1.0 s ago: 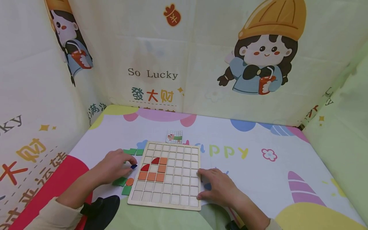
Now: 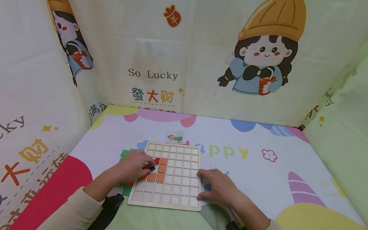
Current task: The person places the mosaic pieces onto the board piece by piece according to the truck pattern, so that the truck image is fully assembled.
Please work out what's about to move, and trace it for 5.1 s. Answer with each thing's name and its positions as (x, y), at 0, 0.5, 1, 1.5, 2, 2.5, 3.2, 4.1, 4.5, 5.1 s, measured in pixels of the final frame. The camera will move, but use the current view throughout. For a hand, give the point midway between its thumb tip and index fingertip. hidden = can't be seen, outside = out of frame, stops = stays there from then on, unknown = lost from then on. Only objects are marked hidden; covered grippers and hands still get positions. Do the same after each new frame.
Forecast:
green square tile: (117, 183) (117, 183) (117, 183) (117, 183) (117, 183) (117, 183) (117, 183) (117, 179) (119, 177) (120, 175)
left hand: (152, 172) (153, 172) (152, 172) (152, 172) (148, 167) (137, 167) (128, 173) (117, 185) (118, 183) (117, 181)

